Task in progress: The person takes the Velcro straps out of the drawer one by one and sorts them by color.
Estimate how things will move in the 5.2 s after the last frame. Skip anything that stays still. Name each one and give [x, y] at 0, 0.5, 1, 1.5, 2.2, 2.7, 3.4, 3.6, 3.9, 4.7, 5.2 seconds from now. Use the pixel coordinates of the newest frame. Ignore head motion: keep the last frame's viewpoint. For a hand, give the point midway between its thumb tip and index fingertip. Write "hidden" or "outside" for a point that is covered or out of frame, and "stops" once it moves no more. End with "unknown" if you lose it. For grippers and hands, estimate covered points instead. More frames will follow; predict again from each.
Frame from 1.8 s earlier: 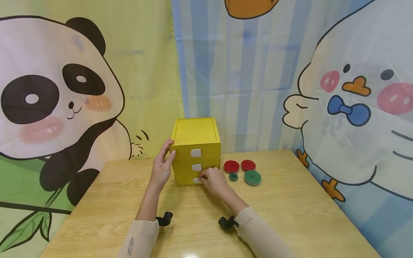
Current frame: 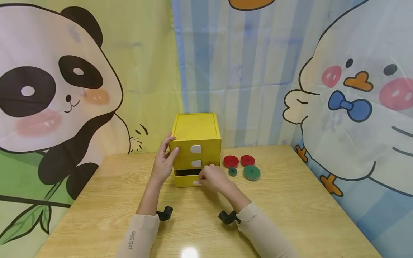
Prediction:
yellow drawer with white handle: [195, 179] [195, 180] [195, 180] [195, 180] [195, 181] [195, 182] [195, 186] [195, 188] [197, 193] stops
right hand: [199, 184] [198, 185] [198, 185] [198, 186] [197, 186] [198, 189] [199, 196] [198, 201] [198, 208] [192, 180] [197, 190]

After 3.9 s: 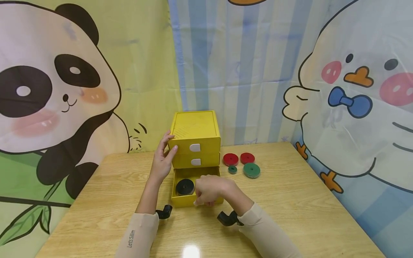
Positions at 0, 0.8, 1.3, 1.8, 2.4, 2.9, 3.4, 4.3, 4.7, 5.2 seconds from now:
smaller black Velcro roll: hidden [203, 186] [202, 186] [202, 185] [207, 178] [224, 175] [239, 172] [257, 175] [259, 180] [260, 181]
right hand: [198, 207] [191, 179] [197, 189] [198, 190] [203, 182] [220, 178] [237, 174] [255, 177] [256, 183] [256, 185]

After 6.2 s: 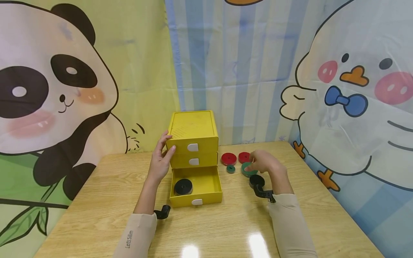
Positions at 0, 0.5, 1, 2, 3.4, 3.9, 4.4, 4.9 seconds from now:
right hand: [246, 169] [234, 161] [217, 165] [192, 176] [181, 189] [184, 191] [184, 192] [189, 193]

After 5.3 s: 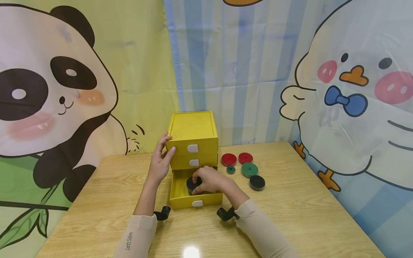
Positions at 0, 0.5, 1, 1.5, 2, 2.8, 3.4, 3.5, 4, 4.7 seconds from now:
larger black Velcro roll: [195, 184] [204, 177] [211, 174] [216, 172] [221, 171] [231, 168] [234, 174] [236, 176] [237, 182] [237, 183]
right hand: [192, 191] [201, 184] [209, 180] [213, 178] [219, 177] [228, 172] [233, 179] [233, 180] stops

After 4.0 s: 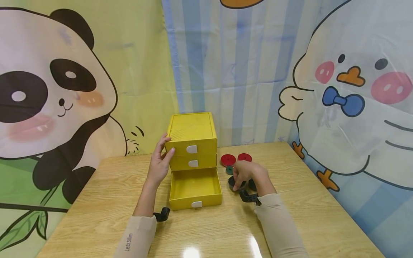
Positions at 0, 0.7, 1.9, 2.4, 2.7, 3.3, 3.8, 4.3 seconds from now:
yellow drawer with white handle: [196, 193] [196, 193] [196, 193] [195, 192] [194, 191] [194, 188] [193, 182] [193, 178]
right hand: [234, 187] [233, 184] [194, 202] [197, 211] [201, 208] [198, 204] [195, 192] [194, 185]

